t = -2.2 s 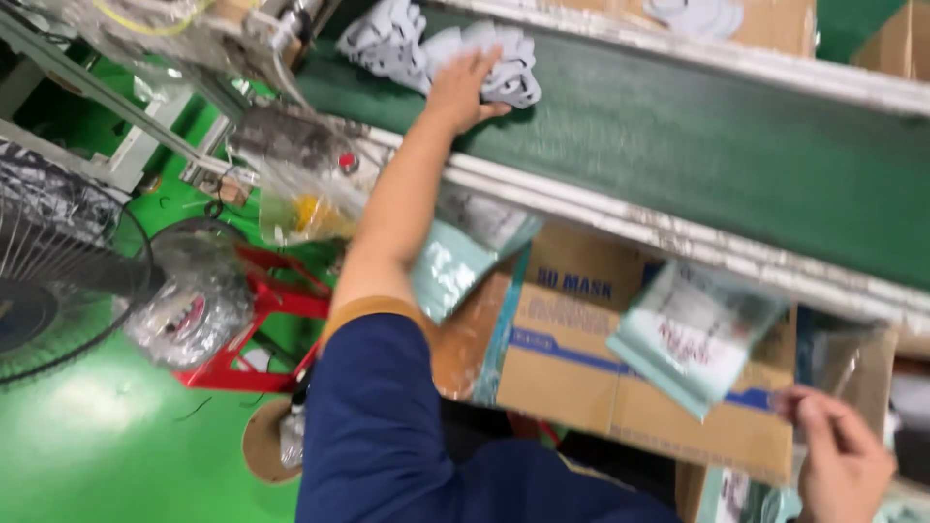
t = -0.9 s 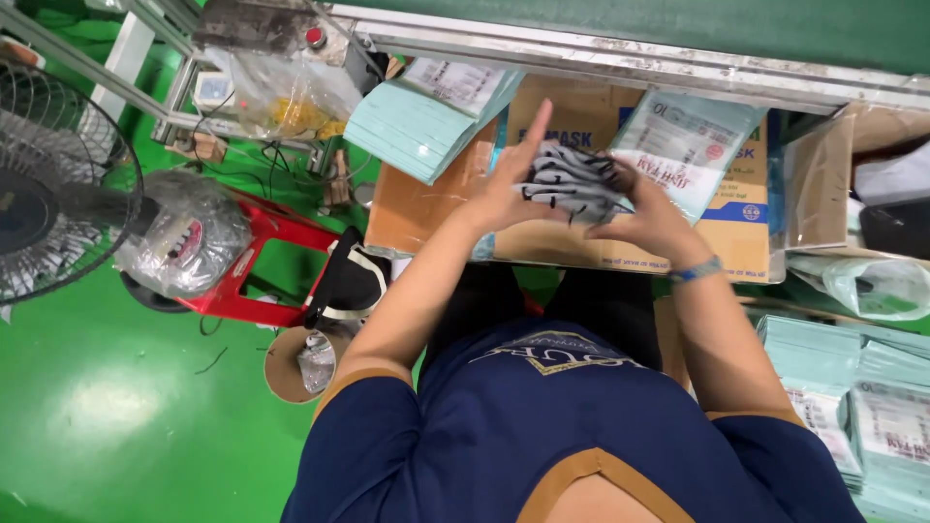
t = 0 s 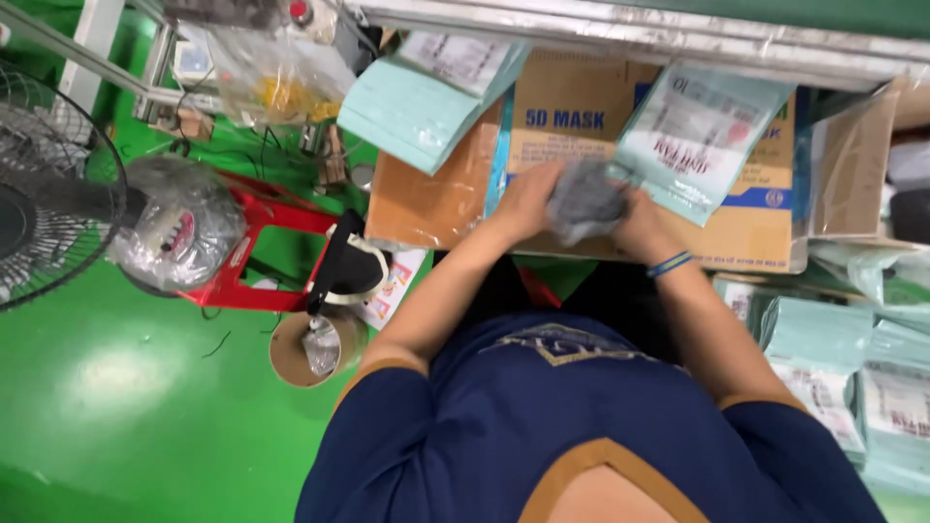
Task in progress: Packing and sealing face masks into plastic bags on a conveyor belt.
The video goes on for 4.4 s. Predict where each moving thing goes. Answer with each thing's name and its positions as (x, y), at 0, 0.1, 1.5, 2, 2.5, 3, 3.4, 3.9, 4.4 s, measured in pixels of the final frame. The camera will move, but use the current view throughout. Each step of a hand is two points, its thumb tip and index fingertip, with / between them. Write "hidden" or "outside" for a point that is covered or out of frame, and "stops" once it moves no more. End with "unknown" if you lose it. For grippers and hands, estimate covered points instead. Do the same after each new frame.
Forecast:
stack of grey face masks: (586, 200) (608, 190) (626, 274) (620, 200) (645, 155) (639, 281) (628, 282) (663, 242) hidden
teal printed plastic bag: (697, 138) (697, 138) (699, 131) (735, 171) (697, 147) (646, 269) (640, 259) (680, 220) hidden
left hand: (568, 209)/(572, 171) (587, 214)/(582, 167) (619, 280)/(623, 253) (608, 200)/(610, 181) (612, 181)/(623, 172) (617, 271)/(617, 264) (620, 242)/(622, 228) (620, 201)/(623, 175) outside
right hand: (587, 219)/(590, 188) (589, 221)/(590, 190) (672, 187)/(679, 160) (679, 181)/(669, 167) (617, 207)/(627, 154) (638, 264)/(630, 243) (649, 241)/(640, 228) (690, 239)/(689, 228) (924, 198)/(899, 198)

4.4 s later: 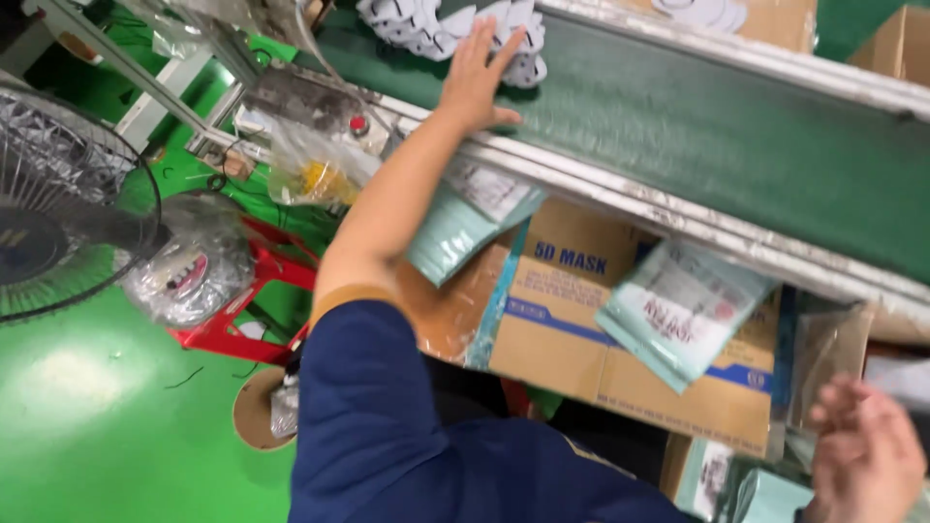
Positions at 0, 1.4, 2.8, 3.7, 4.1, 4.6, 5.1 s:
stack of grey face masks: (501, 41) (600, 349) (601, 354) (623, 411) (617, 416) (622, 381) (643, 361)
teal printed plastic bag: (683, 309) (683, 309) (683, 309) (687, 300) (684, 300) (685, 329) (660, 328)
left hand: (520, 117)/(521, 30) (569, 351)/(572, 296) (573, 352)/(580, 309) (607, 403)/(639, 343) (611, 407)/(626, 362) (599, 362)/(612, 341) (598, 344)/(614, 338)
right hand: (880, 414)/(858, 408) (594, 388)/(612, 320) (577, 370)/(587, 338) (655, 340)/(664, 342) (673, 336)/(675, 325) (673, 351)/(658, 335) (602, 377)/(613, 336)

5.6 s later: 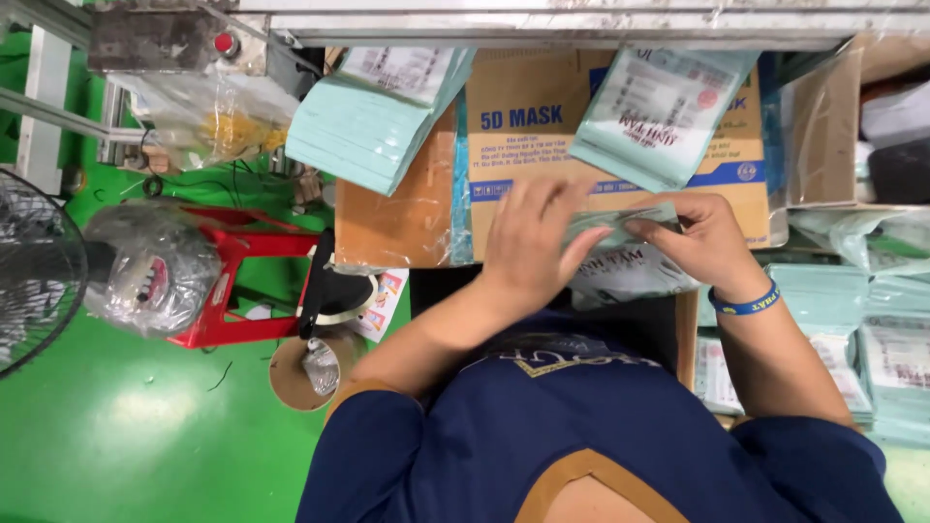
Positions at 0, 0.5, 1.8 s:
stack of grey face masks: (625, 269) (594, 276) hidden
teal printed plastic bag: (625, 254) (607, 263) hidden
left hand: (603, 228)/(591, 190) (568, 254)/(577, 236) outside
right hand: (635, 232)/(629, 217) (644, 273)/(628, 219) (600, 136)/(598, 124)

